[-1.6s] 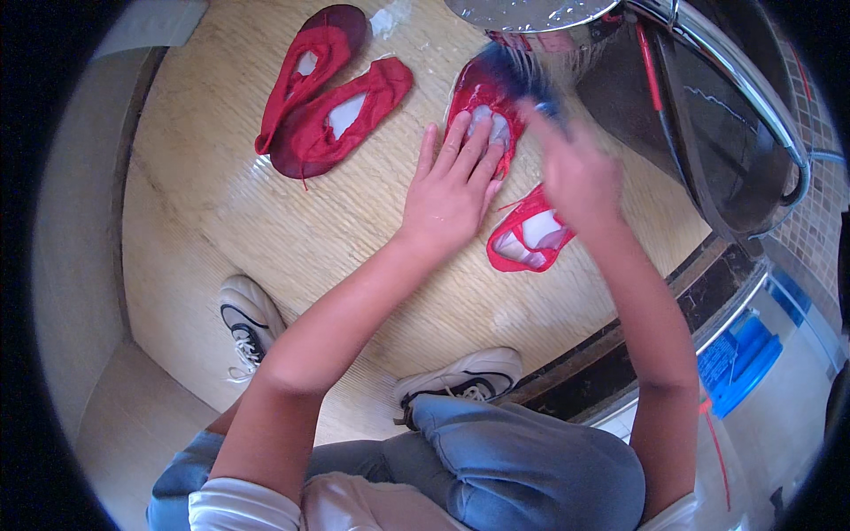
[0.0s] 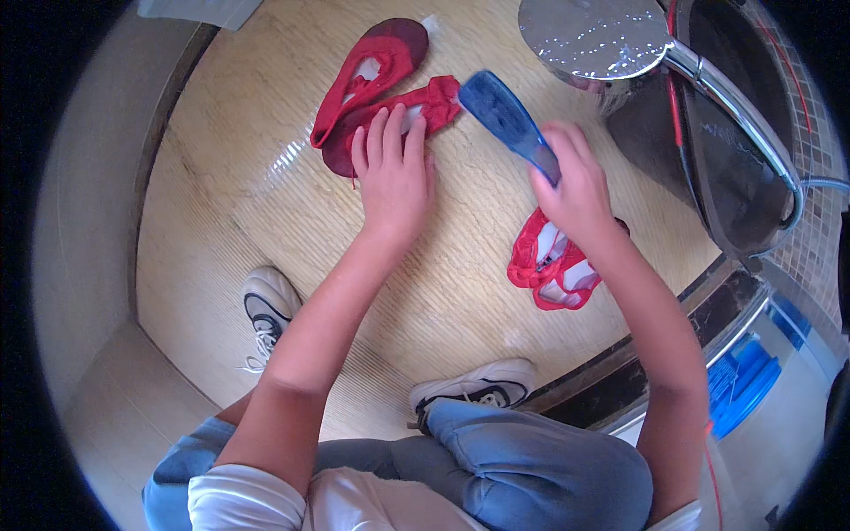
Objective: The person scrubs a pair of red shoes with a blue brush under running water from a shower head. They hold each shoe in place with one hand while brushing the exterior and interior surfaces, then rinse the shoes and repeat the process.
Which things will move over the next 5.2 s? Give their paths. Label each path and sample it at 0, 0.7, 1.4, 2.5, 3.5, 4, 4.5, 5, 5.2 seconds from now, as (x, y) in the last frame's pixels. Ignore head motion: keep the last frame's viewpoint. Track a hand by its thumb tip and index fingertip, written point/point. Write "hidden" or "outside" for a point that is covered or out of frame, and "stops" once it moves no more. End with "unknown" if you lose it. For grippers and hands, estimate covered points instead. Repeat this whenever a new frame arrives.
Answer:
blue scrub brush: (511, 125) (571, 129) (553, 162) (566, 121) (555, 118) (517, 154) (547, 127) (541, 138) (514, 151)
red ballet shoe: (392, 125) (487, 147) (484, 135) (499, 159) (506, 159) (508, 159) (510, 158) stops
left hand: (429, 160)/(431, 123) (498, 206)/(496, 200) (494, 209)/(505, 184) (492, 234)/(497, 216) (491, 230)/(501, 215) unknown
right hand: (534, 165)/(543, 137) (555, 166)/(566, 152) (562, 199)/(574, 179) (565, 180)/(557, 139) (557, 167)/(547, 132) (551, 187)/(535, 152) (558, 176)/(545, 142) (556, 183)/(544, 148) (550, 182)/(539, 148)

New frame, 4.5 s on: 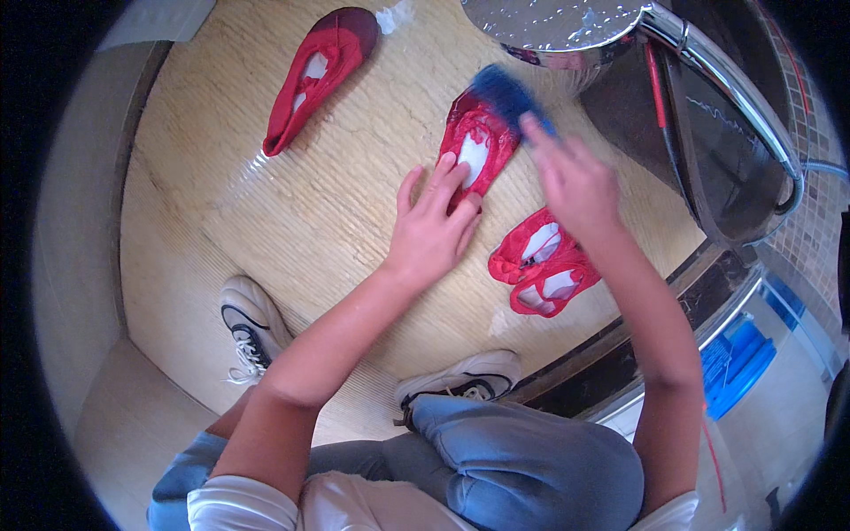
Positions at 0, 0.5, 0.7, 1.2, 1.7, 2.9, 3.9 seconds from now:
blue scrub brush: (518, 109) (512, 121) (483, 137) (547, 104) (558, 111) (506, 121) (531, 103)
red ballet shoe: (479, 145) (483, 144) (486, 140) (482, 130) (499, 110) (500, 108) (485, 131)
left hand: (473, 221)/(477, 192) (475, 215)/(459, 161) (473, 215)/(460, 164) (411, 131)/(443, 96) (501, 198)/(521, 178) (452, 209)/(474, 167) (483, 185)/(482, 151)
right hand: (533, 161)/(517, 125) (531, 168)/(515, 132) (524, 168)/(510, 132) (550, 142)/(566, 101) (556, 147)/(570, 115) (540, 163)/(523, 128) (548, 165)/(539, 128)

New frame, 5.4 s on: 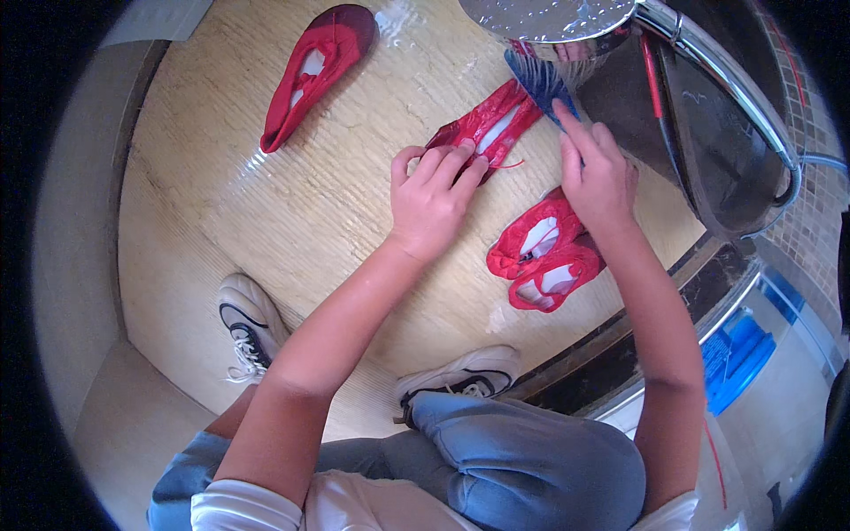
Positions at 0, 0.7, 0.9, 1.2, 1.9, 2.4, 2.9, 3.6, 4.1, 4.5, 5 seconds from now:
blue scrub brush: (550, 93) (526, 114) (557, 103) (544, 110) (530, 114) (569, 123) (568, 150) (557, 134) (593, 147) (592, 126) (521, 88)
red ballet shoe: (485, 131) (481, 135) (485, 133) (480, 135) (482, 138) (505, 114) (501, 114) (519, 102) (508, 102) (492, 118) (480, 120)
left hand: (468, 183)/(481, 160) (478, 191)/(475, 155) (477, 191)/(474, 155) (475, 191)/(473, 157) (476, 191)/(474, 157) (463, 132)/(482, 109) (482, 109)/(469, 92) (512, 107)/(517, 79) (548, 179)/(557, 146) (490, 163)/(488, 145) (488, 196)/(488, 166)
right hand: (551, 149)/(541, 112) (549, 175)/(535, 144) (564, 161)/(556, 126) (555, 170)/(545, 136) (545, 174)/(534, 137) (579, 173)/(579, 132) (601, 196)/(585, 161) (578, 183)/(573, 145) (618, 193)/(608, 158) (609, 178)/(605, 142) (541, 146)/(525, 110)

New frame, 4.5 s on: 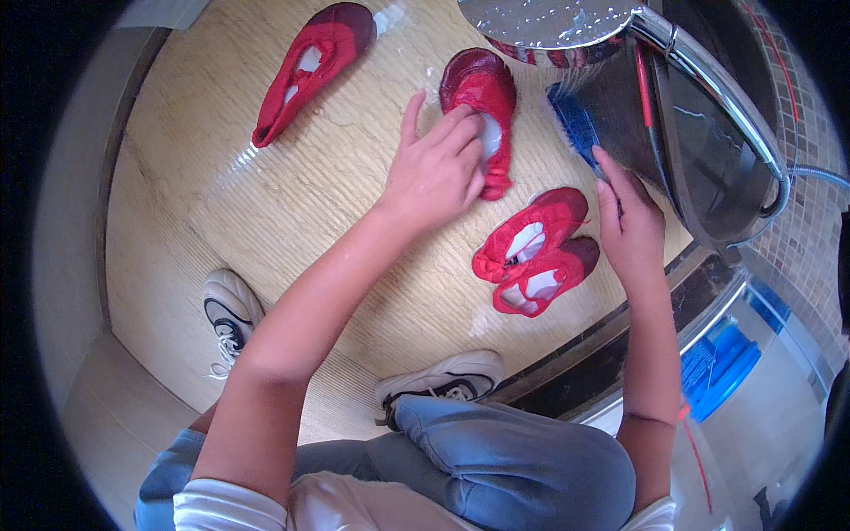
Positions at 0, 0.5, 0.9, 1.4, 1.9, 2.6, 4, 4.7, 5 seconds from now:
blue scrub brush: (580, 133) (512, 93) (497, 89) (566, 112) (528, 104) (504, 111) (545, 100) (473, 98) (535, 107)
red ballet shoe: (481, 122) (469, 123) (458, 126) (474, 123) (452, 130) (482, 122) (482, 123) (471, 134) (472, 116)
left hand: (477, 167)/(476, 148) (474, 200)/(475, 170) (475, 202)/(473, 182) (483, 187)/(468, 177) (419, 179)/(413, 138) (458, 185)/(466, 140) (453, 184)/(464, 144) (417, 154)/(450, 123) (468, 107)/(490, 78)
right hand: (596, 185)/(593, 149) (529, 151)/(514, 115) (525, 146)/(520, 106) (561, 138)/(569, 106) (539, 152)/(542, 116) (530, 163)/(522, 126) (539, 163)/(535, 126) (523, 134)/(527, 109) (526, 158)/(541, 163)

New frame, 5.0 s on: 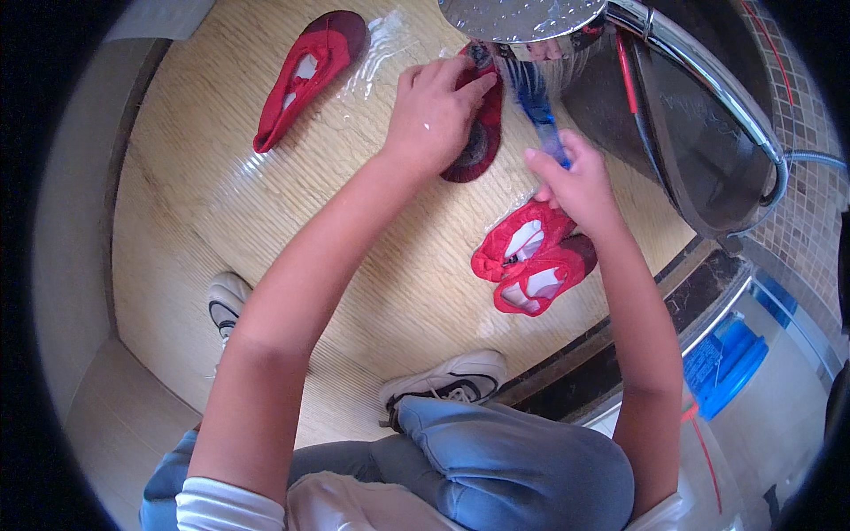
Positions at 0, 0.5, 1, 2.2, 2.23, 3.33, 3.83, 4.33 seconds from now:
blue scrub brush: (537, 106) (473, 157) (554, 100) (533, 108) (537, 107) (528, 110) (564, 111) (492, 105)
red ballet shoe: (475, 117) (485, 131) hidden hidden hidden (482, 139) (497, 151) (495, 144)
left hand: (471, 108)/(492, 79) (454, 203)/(475, 167) unknown
right hand: (529, 157)/(544, 162) (513, 190)/(511, 140) (543, 148)/(545, 109) (535, 173)/(529, 133) (541, 166)/(538, 126) (542, 154)/(566, 107) (552, 147)/(580, 106) (504, 158)/(515, 110)

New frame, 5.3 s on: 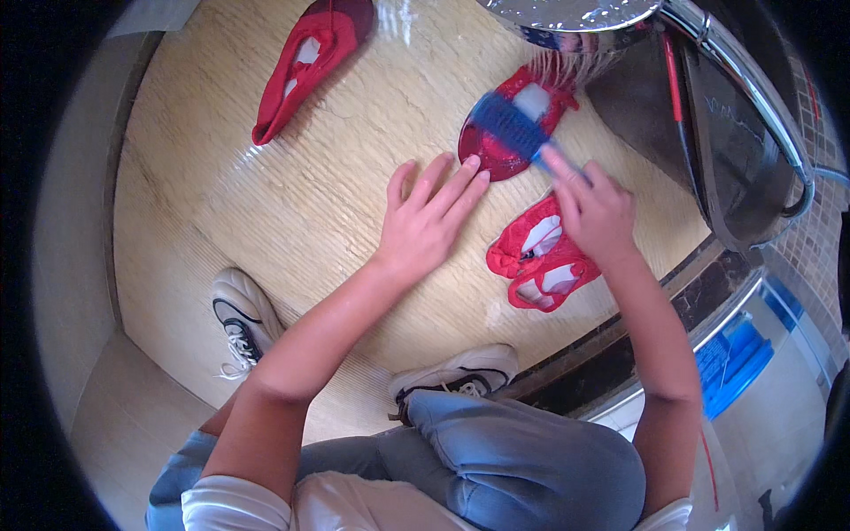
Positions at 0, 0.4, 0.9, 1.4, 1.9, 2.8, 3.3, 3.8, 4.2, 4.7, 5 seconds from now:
blue scrub brush: (523, 138) (573, 113) (549, 97) (547, 97) (501, 131) (507, 163) (560, 127) (537, 139) (561, 117) (498, 125) (497, 115)
red ballet shoe: (518, 119) (512, 122) (495, 127) (495, 124) (498, 117) (499, 123) (498, 123) (501, 118) stops
left hand: (455, 213)/(481, 175) (471, 205)/(493, 165) (493, 189)/(499, 146) (489, 188)/(499, 144) (483, 188)/(493, 148) (476, 196)/(476, 160) (479, 192)/(485, 154) (480, 188)/(489, 151) stops
right hand: (556, 183)/(545, 148) (584, 173)/(582, 138) (573, 162)/(569, 122) (572, 149)/(564, 108) (541, 176)/(529, 136) (534, 219)/(528, 179) (576, 183)/(576, 143) (563, 191)/(561, 149) (577, 171)/(576, 131) (539, 174)/(529, 133) (528, 169)/(515, 130)

